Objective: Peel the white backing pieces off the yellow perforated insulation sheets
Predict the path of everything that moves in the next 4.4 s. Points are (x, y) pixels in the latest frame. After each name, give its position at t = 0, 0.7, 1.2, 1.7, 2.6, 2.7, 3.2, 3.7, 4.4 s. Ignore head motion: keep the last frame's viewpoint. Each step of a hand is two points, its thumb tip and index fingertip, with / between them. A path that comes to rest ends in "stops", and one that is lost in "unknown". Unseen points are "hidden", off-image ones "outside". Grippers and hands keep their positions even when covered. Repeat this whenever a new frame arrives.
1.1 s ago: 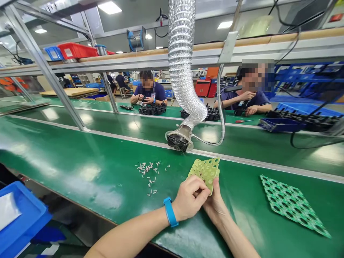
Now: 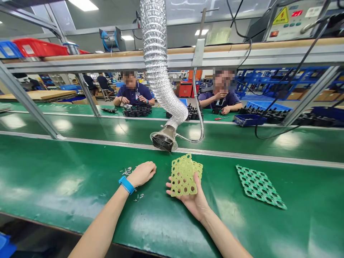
yellow perforated insulation sheet: (183, 176) (175, 184) (174, 181) (174, 180) (174, 179) (174, 179) (175, 179) (175, 177) (177, 177)
left hand: (154, 171)/(154, 175) (174, 180)/(175, 182) (180, 183)/(179, 189) (180, 183)/(178, 189) (180, 183)/(179, 189) (180, 183)/(179, 189) (178, 183)/(177, 190) (179, 185)/(179, 193) (179, 185)/(179, 194)
right hand: (194, 172)/(175, 173) (187, 174)/(169, 182) (185, 177)/(162, 179) (184, 178)/(163, 183) (188, 179)/(164, 181) (188, 179)/(164, 181) (186, 178)/(164, 182) (186, 182)/(164, 182) (188, 182)/(165, 179)

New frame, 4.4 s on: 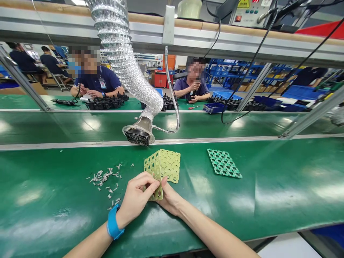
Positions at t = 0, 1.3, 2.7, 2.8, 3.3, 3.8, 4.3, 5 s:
yellow perforated insulation sheet: (154, 173) (154, 176) (150, 187) (150, 186) (151, 183) (151, 183) (148, 183) (147, 183)
left hand: (158, 181)/(158, 189) (127, 165)/(129, 168) (151, 174)/(151, 167) (150, 172)/(150, 167) (146, 174)/(152, 169) (146, 174)/(152, 170) (153, 177)/(154, 179) (153, 175)/(153, 180)
right hand: (165, 176)/(143, 176) (166, 167)/(146, 173) (158, 173)/(137, 185) (159, 174)/(137, 184) (161, 170)/(139, 181) (160, 171)/(138, 180) (159, 179)/(137, 182) (159, 180)/(136, 182)

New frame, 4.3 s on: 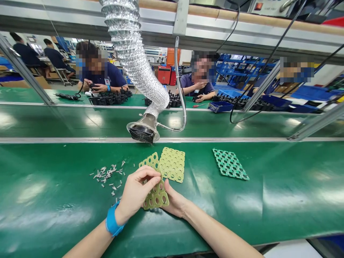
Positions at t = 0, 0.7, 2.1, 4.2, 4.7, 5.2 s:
yellow perforated insulation sheet: (154, 182) (154, 183) (155, 182) (159, 179) stops
right hand: (166, 179)/(142, 181) (166, 180)/(142, 181) (166, 183)/(144, 179) (173, 173)/(147, 182) (172, 173)/(147, 181) (174, 172)/(149, 178)

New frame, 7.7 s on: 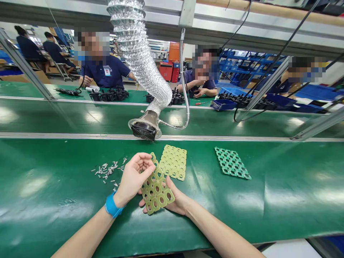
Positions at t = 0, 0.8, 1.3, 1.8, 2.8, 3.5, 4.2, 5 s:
yellow perforated insulation sheet: (156, 186) (155, 187) (154, 190) (153, 190) (158, 185) (158, 182) (164, 173) (161, 176)
left hand: (156, 165)/(151, 158) (155, 167)/(150, 160) (154, 169)/(153, 159) (152, 172)/(152, 162) (155, 169)/(151, 161) (160, 178)/(161, 185) (129, 161)/(127, 165) (145, 160)/(145, 159)
right hand: (168, 174)/(142, 184) (167, 183)/(142, 187) (167, 186)/(142, 189) (164, 191)/(142, 184) (170, 184)/(145, 182) (170, 182)/(145, 184) (175, 164)/(152, 172) (175, 164)/(148, 174)

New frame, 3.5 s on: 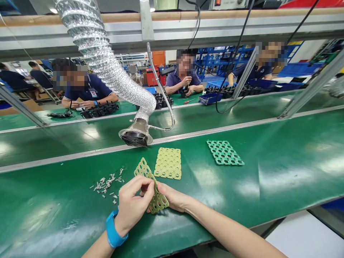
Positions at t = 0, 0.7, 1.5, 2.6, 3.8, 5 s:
yellow perforated insulation sheet: (151, 186) (157, 176) (155, 180) (147, 201) stops
left hand: (152, 182)/(154, 188) (124, 171)/(123, 175) (137, 167)/(138, 166) (140, 170)/(137, 166) (140, 171)/(137, 167) (141, 173)/(138, 166)
right hand: (160, 184)/(140, 191) (166, 165)/(147, 178) (166, 165)/(143, 180) (157, 196)/(136, 203) (158, 198)/(134, 209) (158, 204)/(139, 203)

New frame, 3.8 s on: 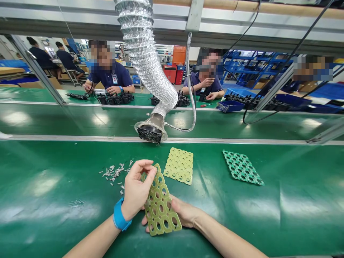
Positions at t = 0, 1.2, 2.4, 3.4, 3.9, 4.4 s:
yellow perforated insulation sheet: (161, 203) (160, 202) (169, 178) (174, 172) (172, 173) (176, 167)
left hand: (155, 168)/(152, 163) (157, 170)/(153, 163) (100, 172)/(98, 175) (109, 159)/(108, 161) (107, 165)/(104, 169) (182, 182)/(186, 189)
right hand: (175, 203)/(144, 206) (175, 208)/(149, 200) (184, 166)/(157, 175) (187, 162)/(162, 168) (185, 162)/(160, 169) (186, 161)/(169, 167)

